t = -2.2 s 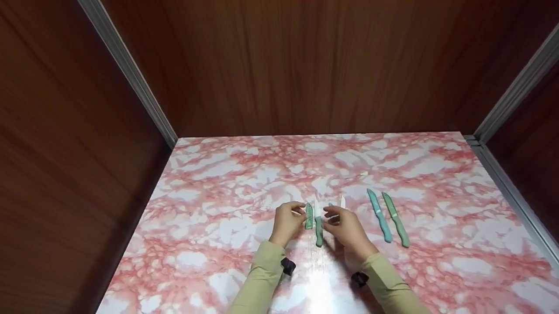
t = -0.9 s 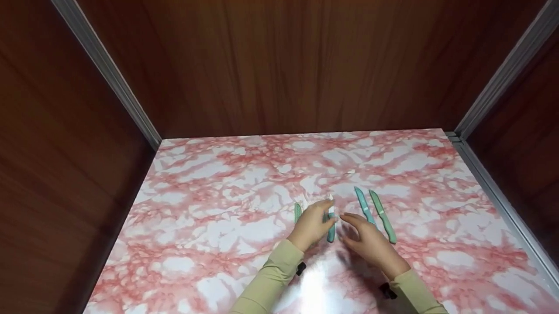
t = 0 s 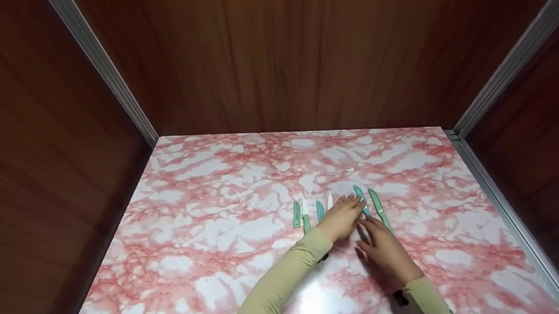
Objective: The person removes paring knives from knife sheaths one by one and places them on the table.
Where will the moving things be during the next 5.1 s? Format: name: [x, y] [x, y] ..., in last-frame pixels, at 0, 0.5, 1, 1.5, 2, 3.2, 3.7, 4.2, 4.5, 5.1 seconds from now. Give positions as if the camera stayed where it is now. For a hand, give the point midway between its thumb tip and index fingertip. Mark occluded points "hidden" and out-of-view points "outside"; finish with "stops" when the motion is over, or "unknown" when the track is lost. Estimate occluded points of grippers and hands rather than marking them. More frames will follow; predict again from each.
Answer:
right hand: [362, 227] [366, 226] [367, 225] [369, 223] [369, 219] [377, 214] [377, 214] [378, 209] [379, 210] [374, 212]

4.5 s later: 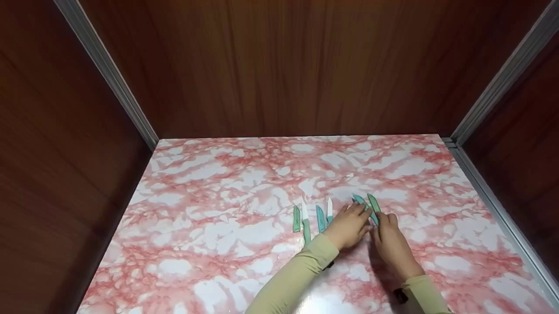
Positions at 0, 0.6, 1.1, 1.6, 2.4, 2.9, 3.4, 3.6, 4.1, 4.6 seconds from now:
teal-handled paring knife: [373, 219] [368, 218] [364, 219] [361, 221] [356, 226] [353, 231] [348, 232] [347, 234] [344, 238] [340, 243]
teal knife sheath: [358, 202] [351, 202] [345, 204] [345, 210] [342, 219] [337, 225] [333, 229] hidden hidden hidden
right hand: [379, 215] [374, 217] [371, 219] [371, 222] [366, 226] [360, 230] [357, 231] [357, 231] [353, 234] [346, 239]

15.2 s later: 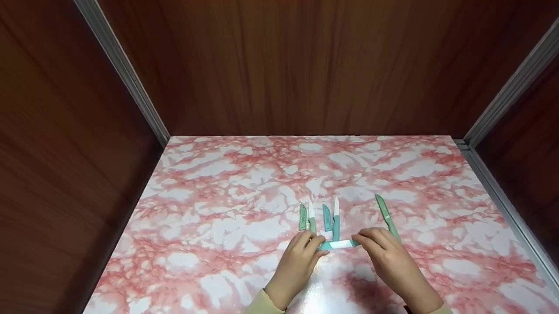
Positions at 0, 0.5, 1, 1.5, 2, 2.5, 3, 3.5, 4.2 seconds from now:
teal knife sheath: [320, 247] [319, 247] [317, 247] [314, 246] [311, 247] [312, 247] [312, 246] [306, 247] [302, 246]
left hand: [331, 244] [330, 243] [328, 243] [323, 243] [321, 244] [320, 244] [318, 240] [314, 244] [314, 242]
right hand: [360, 239] [362, 239] [365, 238] [367, 238] [366, 237] [364, 239] [361, 242] [357, 243] [352, 248]

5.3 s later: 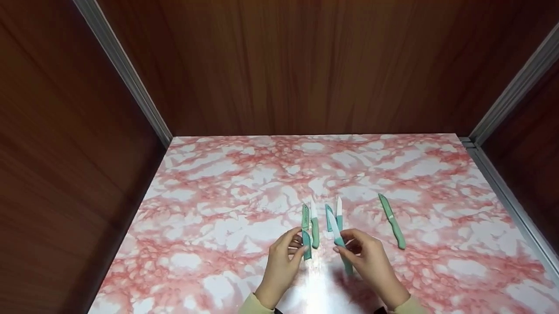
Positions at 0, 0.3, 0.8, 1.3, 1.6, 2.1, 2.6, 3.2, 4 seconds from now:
teal-handled paring knife: [341, 243] [337, 241] [329, 239] [317, 240] [311, 239] [302, 236] [295, 228] [293, 224] [294, 222]
teal knife sheath: [307, 245] [305, 244] [300, 242] [290, 239] [287, 240] [286, 232] [284, 226] [283, 222] [284, 219]
left hand: [311, 234] [310, 232] [303, 232] [294, 229] [290, 229] [288, 221] [287, 216] stops
right hand: [340, 239] [336, 237] [329, 235] [319, 235] [314, 234] [304, 230] [298, 222] [296, 217] [298, 216]

